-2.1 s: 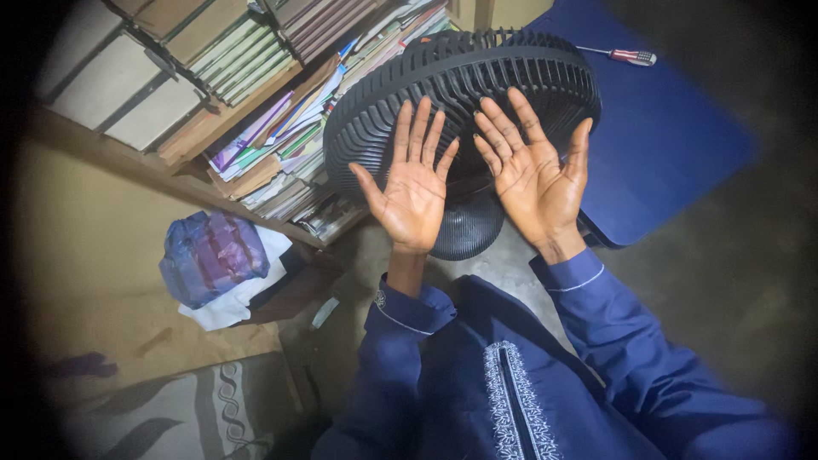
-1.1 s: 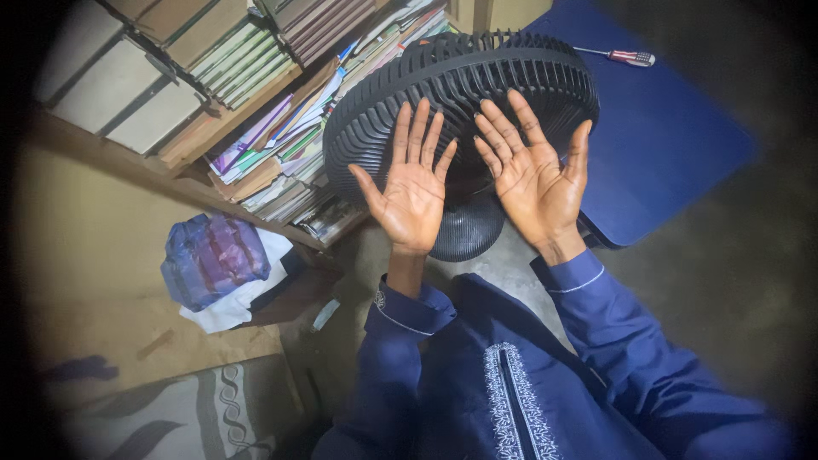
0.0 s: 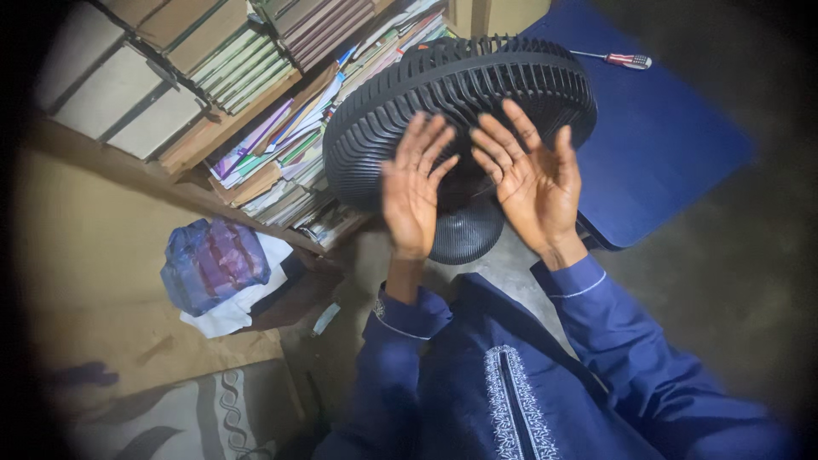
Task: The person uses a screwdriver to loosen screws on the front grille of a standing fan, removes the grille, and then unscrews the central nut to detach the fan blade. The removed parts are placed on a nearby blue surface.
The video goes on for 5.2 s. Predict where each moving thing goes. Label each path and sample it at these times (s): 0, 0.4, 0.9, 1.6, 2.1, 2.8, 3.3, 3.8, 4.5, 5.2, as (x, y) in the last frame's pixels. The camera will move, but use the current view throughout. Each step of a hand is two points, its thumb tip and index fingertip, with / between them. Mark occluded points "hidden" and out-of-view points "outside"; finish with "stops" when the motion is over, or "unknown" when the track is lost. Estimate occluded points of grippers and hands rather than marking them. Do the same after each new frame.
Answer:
screwdriver with red and white flag-patterned handle: (615, 59) (615, 59) (615, 59) (615, 59) (615, 59) (612, 105) (648, 132) (585, 174) (508, 211) (570, 199)
left hand: (381, 163)/(420, 117) (497, 196)/(496, 178) (565, 189)/(580, 186) (630, 129)/(639, 127) (633, 117)/(627, 121) (621, 127)/(611, 131) (638, 147)/(642, 150) (573, 163)/(591, 165) (509, 200)/(520, 169) (569, 163)/(578, 140)
right hand: (570, 128)/(505, 104) (512, 167)/(500, 165) (639, 193)/(611, 188) (658, 138)/(655, 133) (634, 101)/(638, 94) (614, 128)/(620, 120) (653, 172)/(639, 163) (583, 208)/(570, 206) (508, 241)/(498, 229) (570, 229)/(559, 223)

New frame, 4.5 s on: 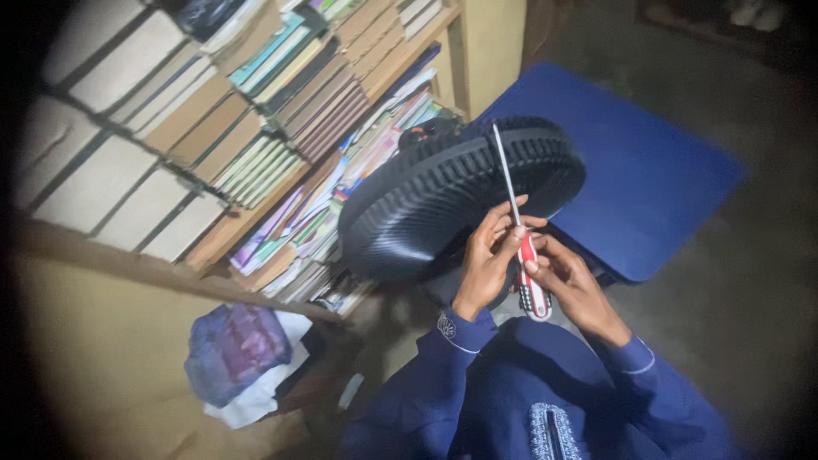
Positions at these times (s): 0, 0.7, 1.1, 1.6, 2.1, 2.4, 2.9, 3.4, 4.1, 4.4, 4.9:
screwdriver with red and white flag-patterned handle: (524, 239) (570, 218) (600, 205) (594, 205) (588, 206) (587, 205) (583, 204) (590, 198) (597, 195) (591, 200) (584, 203)
left hand: (522, 229)/(524, 200) (563, 186)/(565, 164) (581, 169)/(577, 156) (572, 172)/(568, 160) (568, 171)/(564, 158) (566, 169)/(563, 157) (567, 165)/(564, 154) (549, 146)/(528, 113) (546, 149)/(522, 101) (550, 135)/(521, 107) (545, 135)/(518, 105)
right hand: (529, 265)/(516, 256) (580, 243)/(568, 239) (613, 224)/(601, 223) (609, 220)/(597, 221) (602, 222)/(591, 223) (600, 219)/(587, 222) (597, 217)/(579, 219) (601, 212)/(585, 215) (605, 200)/(581, 214) (592, 204)/(588, 216) (582, 204)/(577, 213)

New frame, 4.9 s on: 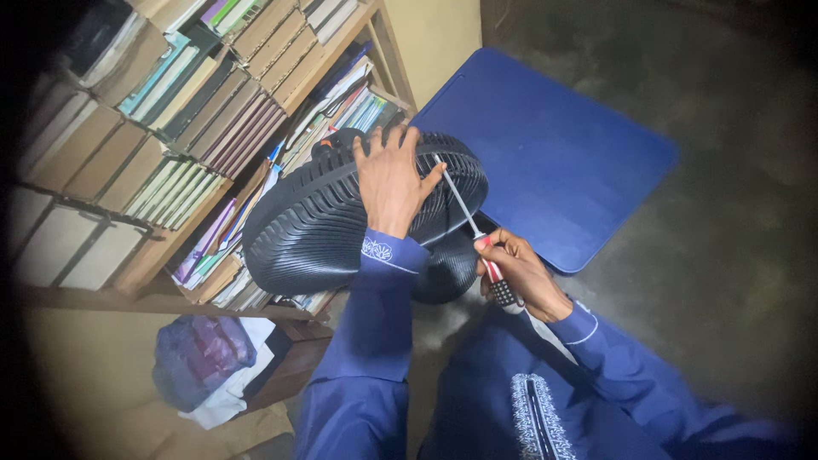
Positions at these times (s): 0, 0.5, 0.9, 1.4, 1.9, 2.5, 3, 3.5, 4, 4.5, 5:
right hand: (480, 241)/(480, 248) (476, 244)/(473, 257) (471, 243)/(471, 256) (481, 234)/(462, 256) (485, 240)/(465, 250) (474, 244)/(471, 252) (473, 244)/(469, 250) (477, 244)/(465, 256) (482, 240)/(472, 253) (479, 241)/(468, 254) (478, 242)/(462, 261)

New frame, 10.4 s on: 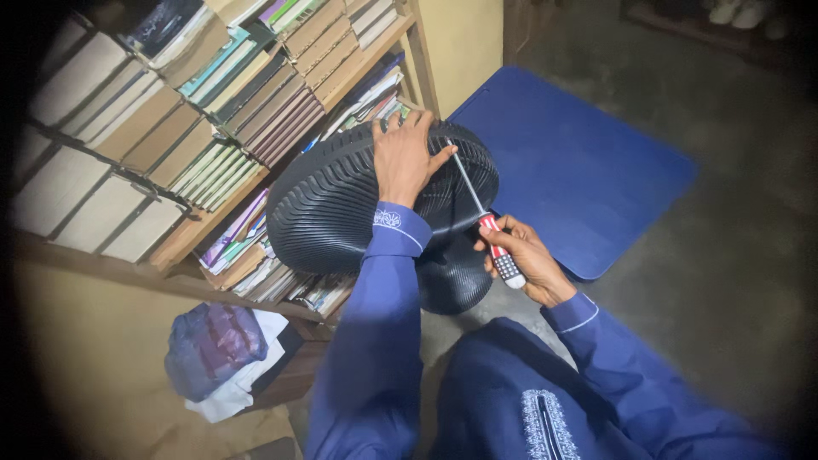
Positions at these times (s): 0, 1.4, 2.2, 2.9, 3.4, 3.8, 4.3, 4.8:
right hand: (485, 226)/(487, 233) (489, 223)/(483, 228) (501, 217)/(476, 228) (489, 222)/(486, 226) (493, 221)/(484, 231) (498, 219)/(475, 235) (496, 218)/(476, 229) (490, 220)/(477, 227)

